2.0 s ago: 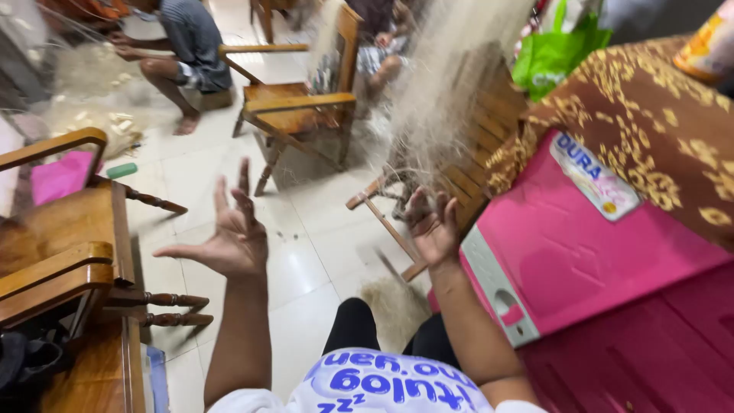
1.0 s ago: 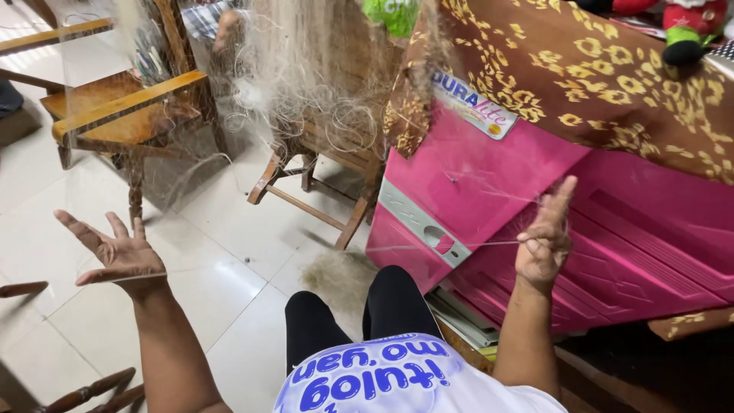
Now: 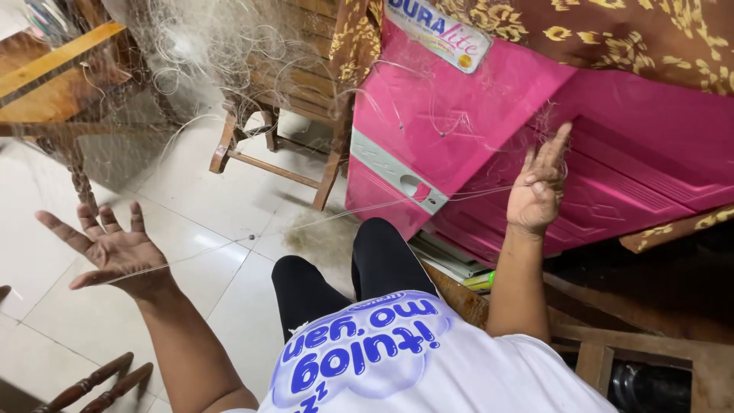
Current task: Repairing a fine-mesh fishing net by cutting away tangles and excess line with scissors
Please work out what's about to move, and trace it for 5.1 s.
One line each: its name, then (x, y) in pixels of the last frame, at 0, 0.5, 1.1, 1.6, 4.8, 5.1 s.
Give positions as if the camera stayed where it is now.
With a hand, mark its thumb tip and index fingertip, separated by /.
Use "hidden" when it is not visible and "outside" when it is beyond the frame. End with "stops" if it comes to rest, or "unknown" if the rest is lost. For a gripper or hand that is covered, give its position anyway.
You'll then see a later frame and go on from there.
fine-mesh fishing net: (235, 80) (228, 96) (217, 112) (193, 86) (130, 81) (116, 87)
left hand: (74, 293)/(40, 218) (96, 287)/(8, 234) outside (150, 388)/outside outside outside
right hand: (533, 186)/(531, 185) (532, 185)/(535, 184) (455, 189)/(452, 185) (389, 159)/(385, 157) unknown

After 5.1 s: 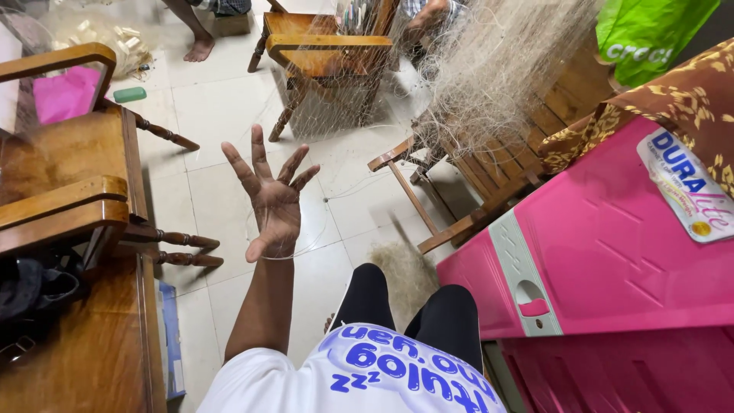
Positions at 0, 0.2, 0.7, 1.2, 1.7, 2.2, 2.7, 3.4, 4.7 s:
fine-mesh fishing net: (459, 83) (454, 81) (461, 85) (479, 76) (481, 101) (498, 109) (502, 111) (469, 98) (498, 84)
black-handled scissors: hidden hidden hidden (452, 144) (509, 178) (524, 212) (497, 209) (483, 167) (483, 161)
left hand: (251, 267)/(221, 148) (246, 273)/(228, 151) (251, 274)/(243, 154) (261, 287)/(275, 169) (348, 203)/(365, 176) (422, 169)/(436, 175) (469, 187)/(475, 161) (321, 171)/(384, 156) (309, 172)/(398, 142)

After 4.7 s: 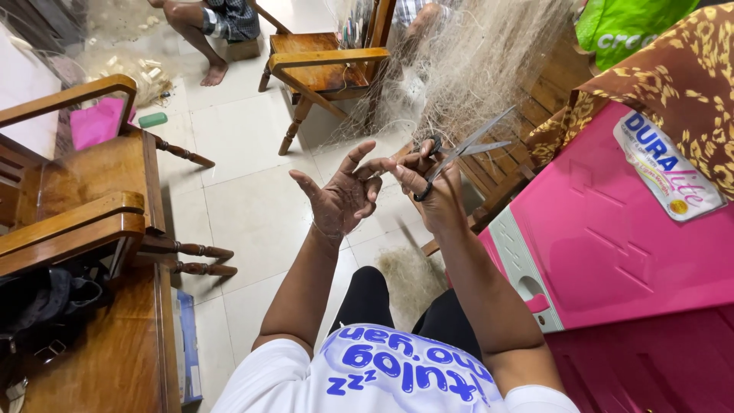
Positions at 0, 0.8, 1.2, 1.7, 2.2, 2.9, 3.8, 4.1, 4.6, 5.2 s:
fine-mesh fishing net: (459, 80) (440, 97) (440, 96) (445, 93) (451, 87) (445, 85) (447, 78) (444, 78) (443, 83) (436, 90)
black-handled scissors: (453, 155) (460, 155) (456, 157) (424, 192) (427, 176) (424, 166) (415, 156) (414, 155) (426, 156) (393, 134)
left hand: (287, 175)/(372, 143) (283, 172)/(362, 149) (282, 170)/(361, 143) (278, 168)/(348, 149) (274, 168)/(345, 150) (262, 167)/(334, 147) (259, 166)/(332, 146) (260, 166)/(333, 147) (260, 165)/(331, 142) (270, 164)/(341, 144)
right hand: (395, 165)/(422, 152) (400, 161)/(428, 150) (399, 174)/(425, 159) (430, 229)/(457, 221) (433, 213)/(467, 202) (420, 197)/(459, 187) (421, 191)/(463, 182) (419, 191)/(462, 183) (428, 189)/(446, 185) (380, 157)/(412, 131)

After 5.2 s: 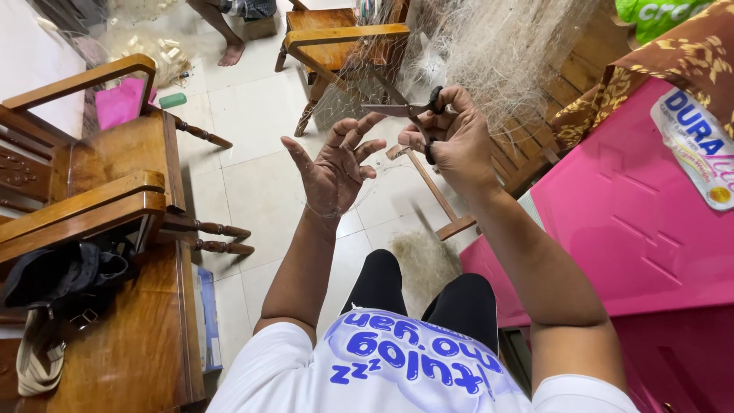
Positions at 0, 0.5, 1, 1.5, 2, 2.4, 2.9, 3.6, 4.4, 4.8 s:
fine-mesh fishing net: (459, 63) (463, 63) (464, 65) (462, 74) (454, 81) (461, 79) (459, 73) (465, 83) (467, 76) (466, 72)
black-handled scissors: (411, 111) (418, 107) (424, 104) (414, 105) (451, 173) (458, 173) (460, 168) (464, 168) (422, 115) (424, 115)
left hand: (283, 142)/(356, 121) (287, 144)/(356, 128) (287, 150)/(370, 123) (291, 149)/(394, 131) (287, 152)/(394, 126) (291, 154)/(398, 129) (290, 152)/(399, 128) (287, 155)/(396, 127) (292, 149)/(381, 118) (293, 150)/(390, 133)
right hand: (397, 135)/(431, 108) (405, 129)/(441, 98) (401, 128)/(429, 103) (402, 138)/(429, 113) (466, 214)/(495, 205) (472, 211)/(507, 203) (474, 203)/(510, 194) (477, 205)/(512, 195) (407, 137)/(438, 106) (411, 134)/(445, 106)

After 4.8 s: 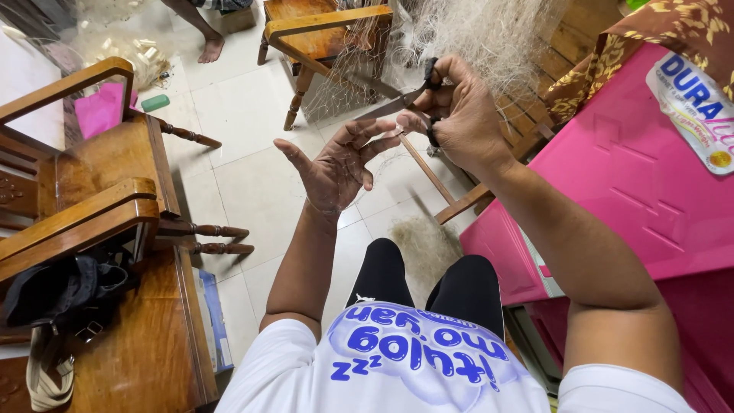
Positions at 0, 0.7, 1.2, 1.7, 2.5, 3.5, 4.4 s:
fine-mesh fishing net: (447, 52) (449, 60) (434, 70) (441, 70) (436, 71) stops
black-handled scissors: (407, 100) (398, 107) (457, 158) (445, 179) (445, 173) (465, 193) (432, 185)
left hand: (277, 147)/(374, 121) (283, 151)/(397, 136) (273, 155)/(386, 123) (270, 159)/(384, 118) (273, 158)/(388, 121) (267, 156)/(379, 115) (271, 153)/(382, 113)
right hand: (396, 121)/(428, 89) (397, 126)/(426, 94) (463, 198)/(490, 175) (449, 216)/(488, 210) (449, 206)/(489, 202) (453, 220)/(487, 213) (428, 218)/(465, 220)

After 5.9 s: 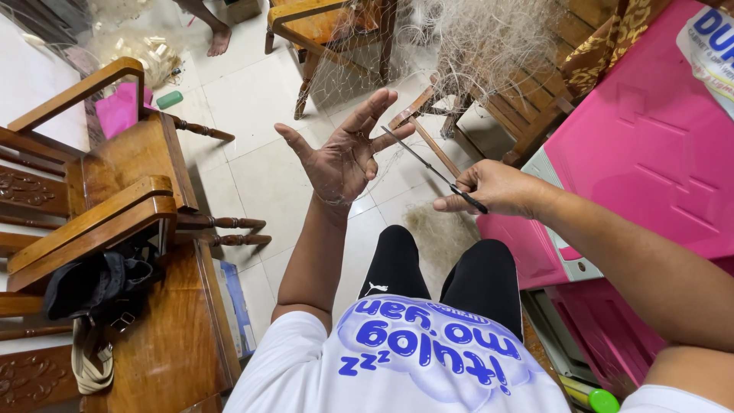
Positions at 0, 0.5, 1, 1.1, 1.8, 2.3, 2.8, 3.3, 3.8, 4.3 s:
fine-mesh fishing net: (447, 52) (445, 54) (440, 57) (439, 57) (439, 64) (443, 67) (449, 62) (447, 64) stops
black-handled scissors: (436, 172) (435, 170) (445, 173) (446, 168) (452, 163) (452, 162) (452, 160) (449, 156) (449, 158) (492, 120)
right hand: (436, 209)/(476, 210) (434, 205)/(478, 205) (444, 206)/(485, 197) (446, 206)/(492, 188) (455, 196)/(512, 178) (455, 191)/(511, 174) (455, 191)/(509, 174) (455, 192)/(505, 170) (452, 188)/(503, 169) (438, 160)/(456, 139)

